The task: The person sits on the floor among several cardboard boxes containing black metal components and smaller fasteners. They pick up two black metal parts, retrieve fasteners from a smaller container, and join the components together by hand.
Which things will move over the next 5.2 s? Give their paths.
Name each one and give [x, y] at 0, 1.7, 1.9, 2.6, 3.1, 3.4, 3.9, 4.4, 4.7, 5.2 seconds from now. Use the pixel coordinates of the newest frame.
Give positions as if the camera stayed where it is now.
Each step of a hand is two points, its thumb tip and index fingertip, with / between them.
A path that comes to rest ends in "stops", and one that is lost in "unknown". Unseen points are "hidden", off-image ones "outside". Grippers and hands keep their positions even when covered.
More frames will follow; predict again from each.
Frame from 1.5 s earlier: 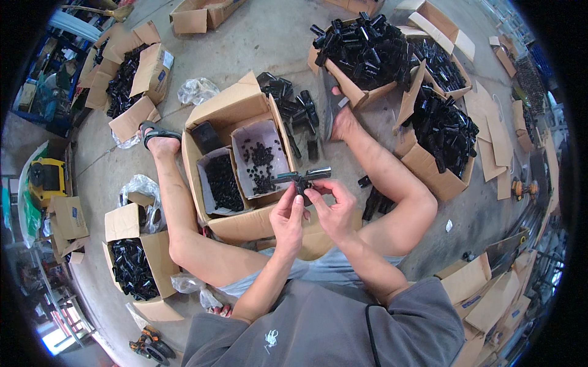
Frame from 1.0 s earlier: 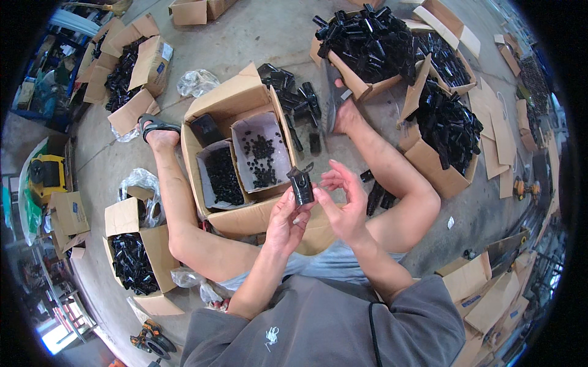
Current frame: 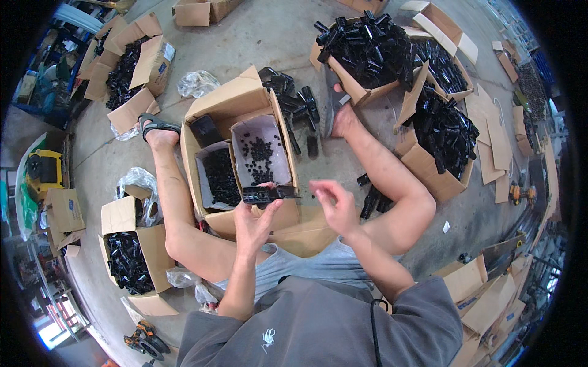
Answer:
black metal pipe joint assembly: [268, 194] [241, 201] [192, 197] [192, 192] [237, 207] [250, 208] [264, 205] [261, 211] [254, 216] [250, 221]
left hand: [279, 202]/[268, 186] [233, 200]/[231, 187] [187, 198]/[185, 187] [182, 195]/[186, 180] [239, 208]/[237, 194] [256, 209]/[254, 197] [262, 202]/[260, 192] [251, 203]/[259, 198] [239, 206]/[250, 203] [239, 208]/[247, 210]
right hand: [318, 189]/[316, 182] [289, 204]/[276, 196] [271, 182]/[261, 175] [217, 173]/[215, 169] [244, 199]/[245, 194] [261, 205]/[261, 201] [269, 209]/[269, 197] [262, 205]/[261, 196] [259, 151]/[260, 149] [259, 147]/[258, 147]

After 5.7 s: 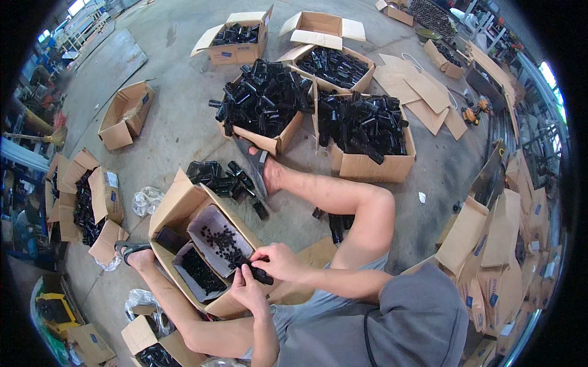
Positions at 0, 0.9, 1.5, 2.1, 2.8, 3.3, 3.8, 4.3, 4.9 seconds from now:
black metal pipe joint assembly: [256, 272] [272, 251] [270, 252] [274, 251] [270, 244] [267, 244] [266, 243] [249, 240] [231, 256]
left hand: [244, 266]/[247, 264] [271, 251]/[265, 250] [266, 253]/[260, 251] [269, 252]/[262, 249] [263, 250]/[256, 246] [262, 251]/[255, 246] [261, 248]/[254, 243] [246, 251]/[241, 244] [228, 265]/[223, 258]
right hand: [254, 263]/[255, 259] [279, 249]/[280, 245] [274, 252]/[273, 245] [279, 243]/[277, 241] [276, 234]/[272, 230] [274, 234]/[272, 231] [273, 233]/[271, 229] [260, 233]/[257, 225] [237, 252]/[234, 241]

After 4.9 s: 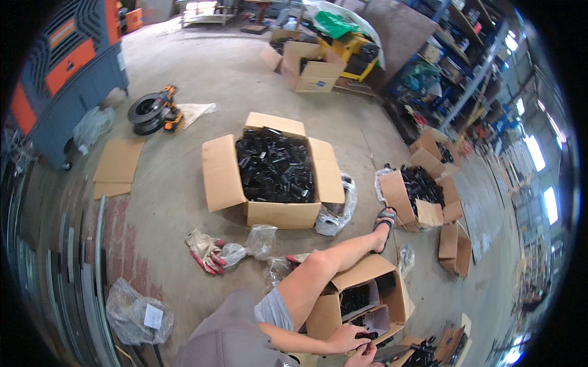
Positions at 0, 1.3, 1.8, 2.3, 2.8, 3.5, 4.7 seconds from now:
black metal pipe joint assembly: [366, 338] [350, 352] [350, 357] [353, 353] [355, 353] [360, 343] [363, 329]
left hand: [368, 339]/[368, 332] [354, 351]/[352, 345] [343, 363]/[349, 355] [347, 358]/[349, 347] [356, 357]/[359, 355] [351, 346]/[354, 344] [352, 335]/[354, 329]
right hand: [366, 343]/[369, 340] [351, 356]/[356, 354] [350, 363]/[356, 360] [348, 359]/[358, 355] [349, 364]/[357, 357] [362, 351]/[363, 349] [365, 338]/[368, 337]

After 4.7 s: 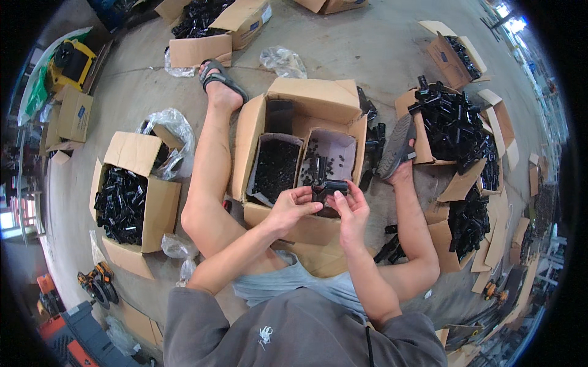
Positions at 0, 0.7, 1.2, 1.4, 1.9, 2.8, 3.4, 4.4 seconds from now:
black metal pipe joint assembly: [324, 184] [219, 136] [244, 144] [257, 151] [286, 169] [303, 205] [333, 212] [358, 229]
left hand: [320, 207]/[320, 191] [230, 153]/[232, 139] [252, 160]/[255, 145] [264, 166]/[267, 147] [295, 187]/[293, 174] [306, 226]/[306, 210] [330, 234]/[332, 217] [353, 253]/[356, 234]
right hand: [337, 192]/[344, 179] [314, 173]/[314, 163] [282, 184]/[283, 182] [285, 181]/[286, 178] [307, 178]/[310, 173] [319, 219]/[323, 217] [341, 228]/[344, 225] [359, 245]/[366, 245]

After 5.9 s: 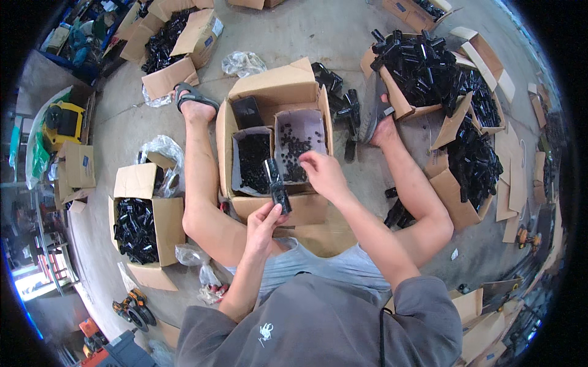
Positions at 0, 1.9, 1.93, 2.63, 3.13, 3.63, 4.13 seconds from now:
black metal pipe joint assembly: [277, 187] [318, 188] [318, 188] [318, 190] [318, 187] [319, 181] [322, 179]
left hand: [278, 206]/[284, 203] [320, 198]/[320, 189] [320, 198]/[320, 189] [319, 198]/[319, 191] [321, 198]/[320, 192] stops
right hand: [301, 169]/[299, 165] [327, 198]/[326, 188] [326, 198]/[326, 188] [329, 198]/[327, 190] [326, 192]/[332, 193] [328, 196]/[333, 194] [329, 197]/[333, 193]

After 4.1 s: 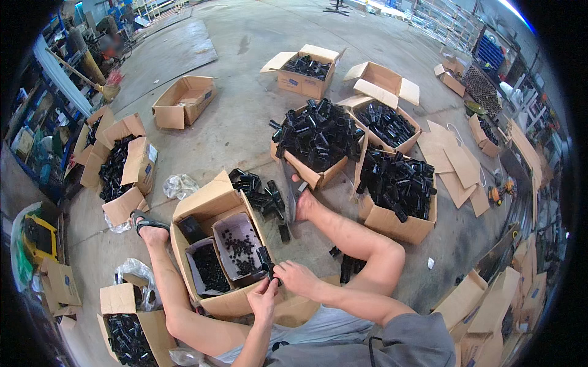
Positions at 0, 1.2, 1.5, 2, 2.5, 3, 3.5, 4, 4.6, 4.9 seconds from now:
black metal pipe joint assembly: [266, 265] [266, 265] [267, 266] [271, 264] [294, 263] hidden hidden hidden hidden hidden
black metal joint half: hidden [273, 196] [273, 196] [273, 196] [273, 196] [273, 196] [273, 196] [267, 194] [261, 192] [258, 198]
left hand: [275, 280]/[274, 276] [277, 280]/[274, 276] [276, 281]/[274, 276] [281, 282]/[276, 275] [296, 289]/[289, 284] [235, 281]/[234, 280] [237, 288]/[259, 296] [273, 288]/[278, 291] [307, 247]/[287, 234] [294, 237]/[281, 226]
right hand: [277, 277]/[280, 273] [276, 274]/[284, 273] [277, 276]/[286, 274] [279, 273]/[288, 275] [292, 263]/[291, 269] [306, 143]/[296, 146] [304, 238]/[302, 242] [268, 194]/[272, 186] [262, 202]/[268, 182] [262, 214]/[273, 203]

